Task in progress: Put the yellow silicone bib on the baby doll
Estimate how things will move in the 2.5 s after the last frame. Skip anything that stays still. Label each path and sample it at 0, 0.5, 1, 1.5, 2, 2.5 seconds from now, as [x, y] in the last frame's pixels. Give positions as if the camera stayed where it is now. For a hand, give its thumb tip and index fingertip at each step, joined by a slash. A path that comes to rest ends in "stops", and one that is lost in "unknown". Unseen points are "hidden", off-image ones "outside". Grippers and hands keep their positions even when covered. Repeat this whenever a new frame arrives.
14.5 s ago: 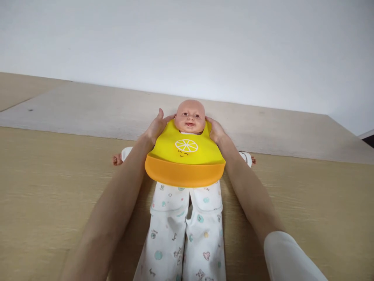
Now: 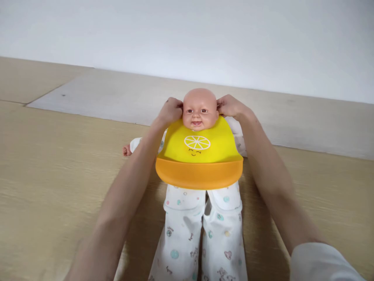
yellow silicone bib: [199, 153] [198, 148] [200, 147] [201, 145] stops
baby doll in white pajamas: [203, 192] [201, 186] [202, 183] [202, 181] [202, 179] [202, 176]
left hand: [179, 112]/[182, 115] [186, 114]/[188, 112] [187, 116]/[190, 112] [190, 113]/[193, 110] [187, 118]/[191, 115] [181, 122]/[181, 122]
right hand: [220, 115]/[212, 114] [216, 117]/[211, 118] [214, 115]/[210, 112] [216, 117]/[214, 116] [215, 119]/[213, 118] [225, 133]/[230, 135]

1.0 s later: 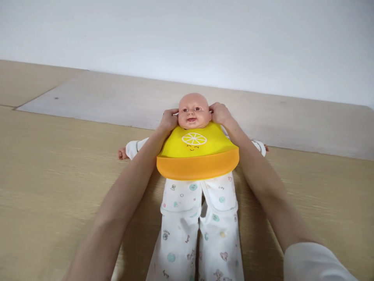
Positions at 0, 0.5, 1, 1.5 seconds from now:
left hand: [183, 118]/[186, 115] [185, 115]/[188, 112] [183, 120]/[187, 117] [176, 125]/[176, 124]
right hand: [209, 117]/[206, 114] [211, 119]/[210, 118] [211, 121]/[209, 120] [220, 135]/[225, 137]

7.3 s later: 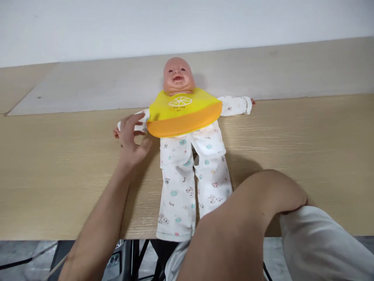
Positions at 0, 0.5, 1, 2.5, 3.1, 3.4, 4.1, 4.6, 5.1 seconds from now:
left hand: [153, 138]/[145, 119] [156, 125]/[154, 119] [158, 134]/[155, 123] [156, 132]/[154, 123] [156, 130]/[156, 124] stops

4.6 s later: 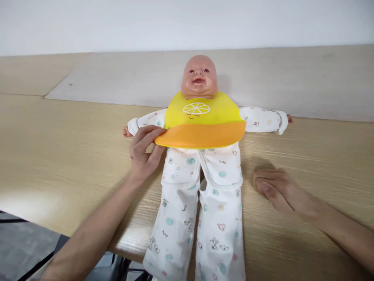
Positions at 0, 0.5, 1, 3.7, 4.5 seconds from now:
yellow silicone bib: [199, 120] [199, 120] [199, 120] [200, 149] [192, 264]
baby doll in white pajamas: [200, 157] [200, 157] [200, 157] [200, 194] outside
left hand: [164, 140]/[166, 132] [165, 140]/[167, 132] [165, 140]/[167, 132] [181, 59]/[194, 81] [173, 127]/[196, 143]
right hand: [258, 181]/[270, 194] [253, 178]/[265, 192] [248, 182]/[261, 193] [213, 75]/[214, 82] [230, 146]/[221, 137]

